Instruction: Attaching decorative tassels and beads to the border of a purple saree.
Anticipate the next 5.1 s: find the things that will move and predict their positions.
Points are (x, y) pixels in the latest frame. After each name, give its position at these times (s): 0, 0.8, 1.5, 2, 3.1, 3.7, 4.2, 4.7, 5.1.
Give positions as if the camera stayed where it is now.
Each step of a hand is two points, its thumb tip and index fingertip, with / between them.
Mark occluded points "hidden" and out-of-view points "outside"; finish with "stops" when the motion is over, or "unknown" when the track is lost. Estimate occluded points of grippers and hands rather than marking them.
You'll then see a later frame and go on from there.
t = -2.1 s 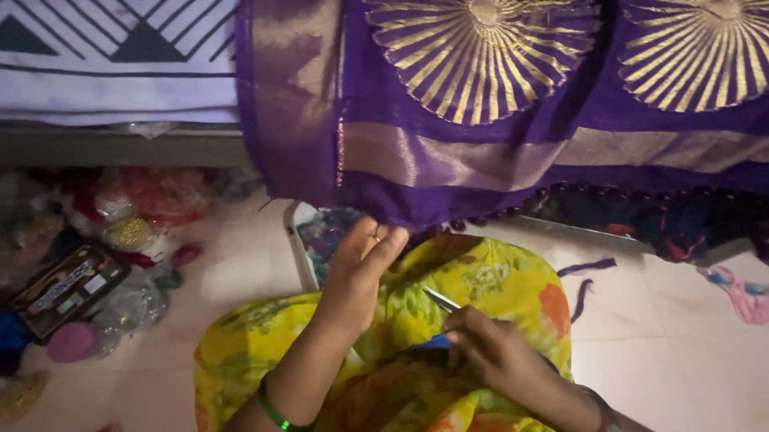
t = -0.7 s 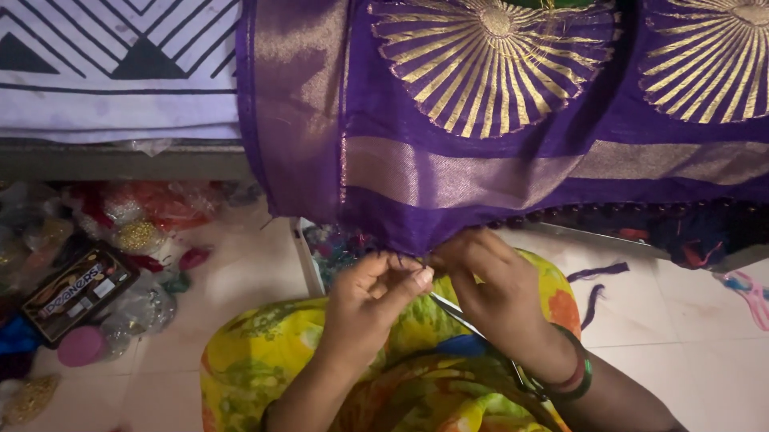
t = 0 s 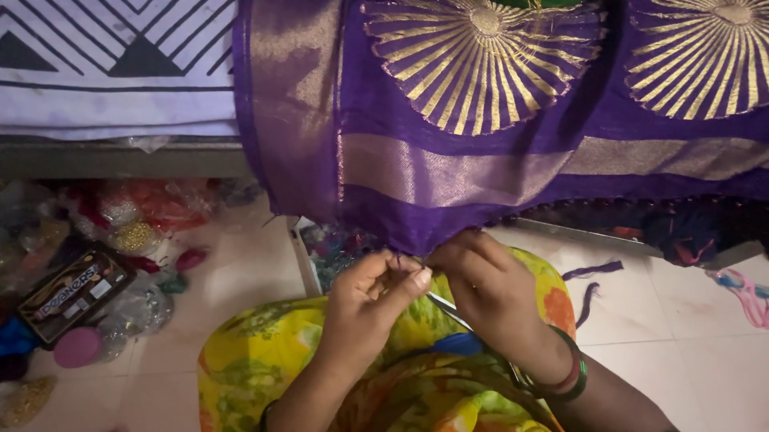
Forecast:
purple saree with gold motifs: (493, 130) (492, 132) (495, 133) (489, 139) (477, 135) (602, 94) stops
purple thread tassel: (404, 260) (407, 263) (423, 267) (430, 297) (411, 263) hidden hidden hidden hidden
left hand: (425, 277)/(422, 278) (424, 278)/(424, 276) (422, 278)/(410, 281) (434, 266)/(450, 276) (407, 259)/(411, 259) (296, 196)/(307, 203) outside outside (416, 271)/(418, 253)
right hand: (451, 265)/(438, 258) (453, 263)/(443, 255) (465, 267)/(463, 259) (467, 276)/(470, 258) (528, 247)/(521, 238) unknown

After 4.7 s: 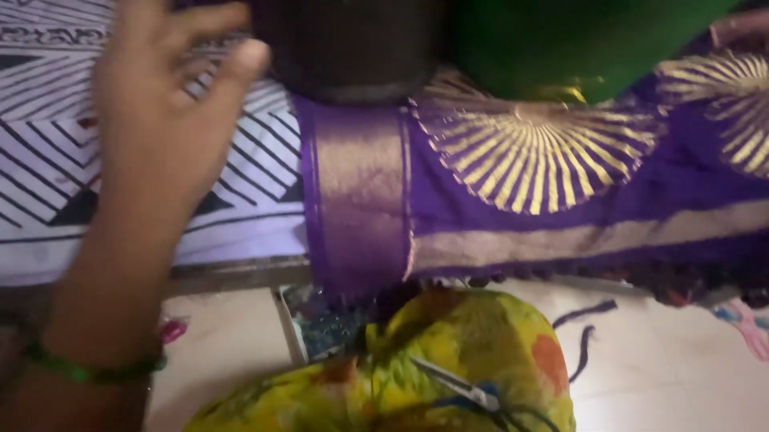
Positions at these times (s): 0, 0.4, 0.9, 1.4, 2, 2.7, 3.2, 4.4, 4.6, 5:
blue comb: (463, 401) (463, 401) (463, 401) (463, 401) (463, 401) (463, 401) (463, 401) outside outside (527, 417)
purple saree with gold motifs: (553, 210) (553, 210) (534, 240) (541, 246) (531, 254) (536, 258) (532, 250) (516, 329) (513, 328) (504, 325)
purple thread tassel: hidden hidden (453, 317) (488, 334) (456, 336) (461, 349) (453, 346) (431, 355) (428, 349) (433, 357)
left hand: (243, 77)/outside (400, 343)/(400, 323) (439, 299)/(433, 285) (456, 317)/(460, 320) (452, 331)/(469, 331) (462, 317)/(471, 323) (452, 338)/(450, 324) (443, 321)/(453, 324) (437, 319)/(446, 323) (439, 318)/(446, 323)
right hand: (739, 244)/(735, 219) (613, 314)/(606, 287) (464, 331)/(446, 325) (511, 355)/(498, 375) (482, 366)/(485, 348) (463, 343)/(453, 349) (457, 311)/(449, 320) outside outside/(446, 427) (497, 387)/(476, 399)

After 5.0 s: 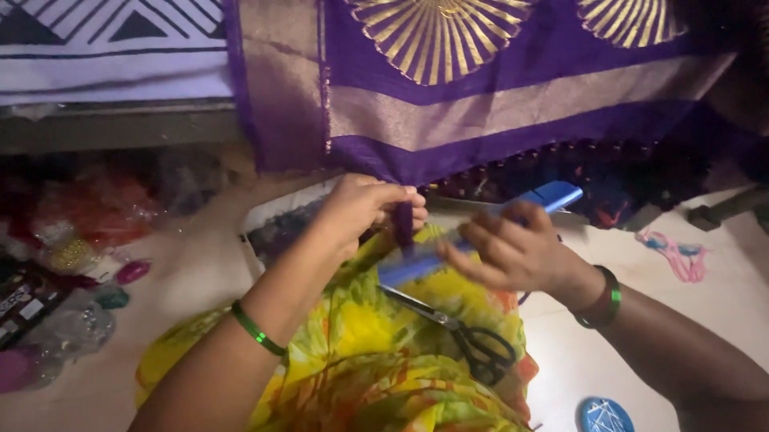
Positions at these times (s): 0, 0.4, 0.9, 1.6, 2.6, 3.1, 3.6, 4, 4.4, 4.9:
blue comb: (481, 235) (466, 237) (433, 281) stops
purple saree with gold motifs: (449, 82) (447, 83) (449, 74) (455, 69) (444, 69) (450, 85) (440, 89) (454, 91) (444, 92) (456, 96)
purple thread tassel: (402, 227) (395, 221) (411, 223) (422, 209) (415, 216) (416, 231) (420, 227) (415, 211) (414, 207) (413, 203)
left hand: (408, 188)/(415, 197) (407, 191)/(412, 197) (415, 210)/(420, 212) (419, 180)/(426, 197) (410, 194)/(423, 195) (412, 203)/(421, 206) (416, 199)/(426, 200) (415, 213)/(407, 199) (418, 207)/(423, 205) (417, 198)/(423, 200)
right hand: (460, 242)/(439, 244) (453, 252)/(436, 246) (439, 254)/(442, 236) (429, 216)/(413, 232) (416, 245)/(407, 261) (422, 185)/(419, 201) (426, 210)/(433, 201) (426, 196)/(418, 210) (437, 216)/(433, 217) outside

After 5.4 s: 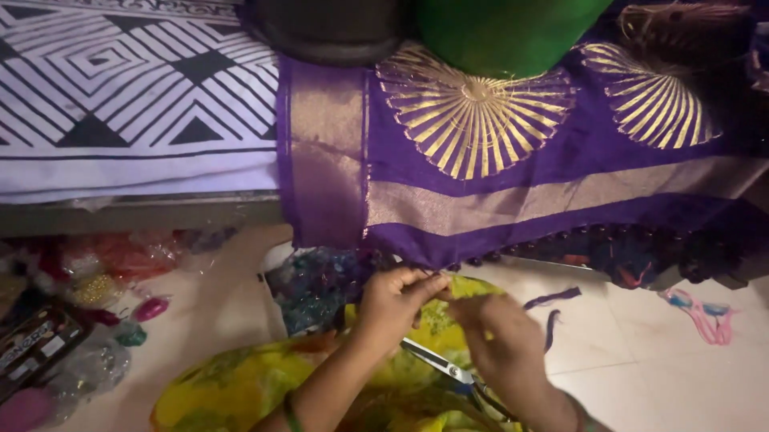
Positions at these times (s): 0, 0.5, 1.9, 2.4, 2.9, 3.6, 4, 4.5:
purple saree with gold motifs: (485, 175) (493, 180) (498, 168) stops
thin gold thread: (453, 300) hidden (440, 324) (442, 333) (415, 319) (443, 282) hidden hidden
left hand: (443, 284)/(446, 288) (429, 280)/(438, 279) (435, 277)/(445, 277) (431, 275)/(442, 275) (435, 285)/(436, 286) (433, 285)/(432, 284) (410, 272)/(410, 265) (422, 278)/(420, 274)
right hand: (464, 314)/(461, 312) (726, 336)/(720, 337) (452, 343)/(448, 327) (473, 381)/(465, 374) (508, 347)/(499, 313) (452, 266)/(443, 259) (407, 260)/(397, 253) (433, 260)/(423, 241)

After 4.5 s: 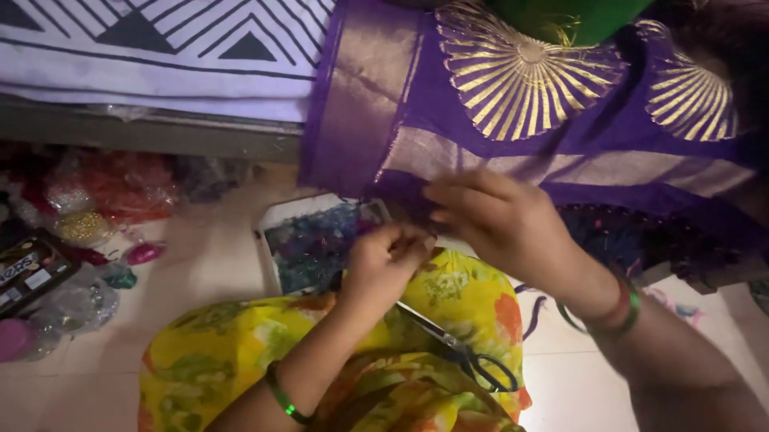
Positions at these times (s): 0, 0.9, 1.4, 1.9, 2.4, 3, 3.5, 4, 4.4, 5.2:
purple saree with gold motifs: (524, 138) (527, 142) (503, 141) (521, 140) (495, 139) (493, 139) (494, 142) (493, 138) (490, 141) (490, 144)
left hand: (427, 242)/(426, 238) (418, 249)/(419, 240) (416, 255)/(418, 249) (424, 247)/(423, 238) (424, 254)/(422, 248) (425, 252)/(419, 246) (434, 259)/(427, 257) (433, 260)/(434, 256) (417, 262)/(417, 258) (433, 273)/(432, 264)
right hand: (446, 223)/(438, 202) (423, 228)/(412, 213) (463, 258)/(451, 249) (429, 224)/(416, 213) (440, 244)/(438, 242) (440, 246)/(432, 243) (440, 246)/(444, 242) (467, 257)/(456, 239) (447, 268)/(432, 243) (452, 245)/(458, 238)

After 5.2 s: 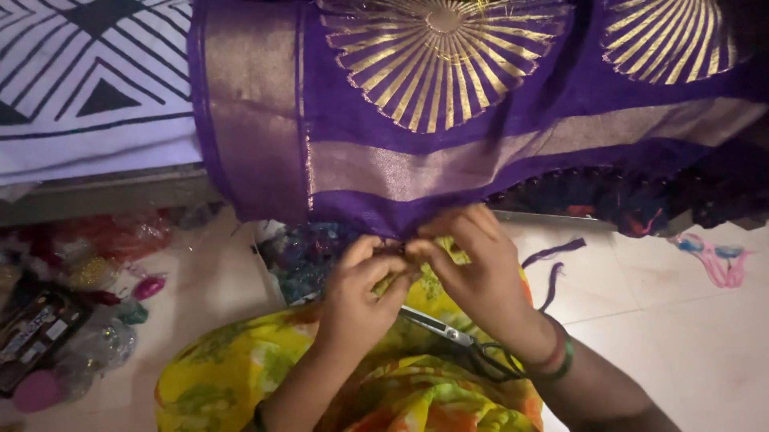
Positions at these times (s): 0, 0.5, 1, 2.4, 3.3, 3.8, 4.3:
purple thread tassel: (399, 251) (409, 252) (392, 257) hidden (417, 258) (403, 259) (403, 259)
thin gold thread: hidden hidden (396, 244) hidden (419, 258) (404, 251) (389, 241)
left hand: (407, 277)/(404, 267) (389, 256)/(406, 225) (382, 245)/(373, 247) (393, 263)/(389, 253) (408, 263)/(402, 260) (382, 260)/(380, 259) (387, 258)/(382, 256)
right hand: (417, 248)/(421, 240) (421, 259)/(422, 246) (440, 256)/(412, 244) (416, 260)/(401, 241) (436, 257)/(436, 252) (438, 257)/(441, 258) (477, 364)/(467, 341)

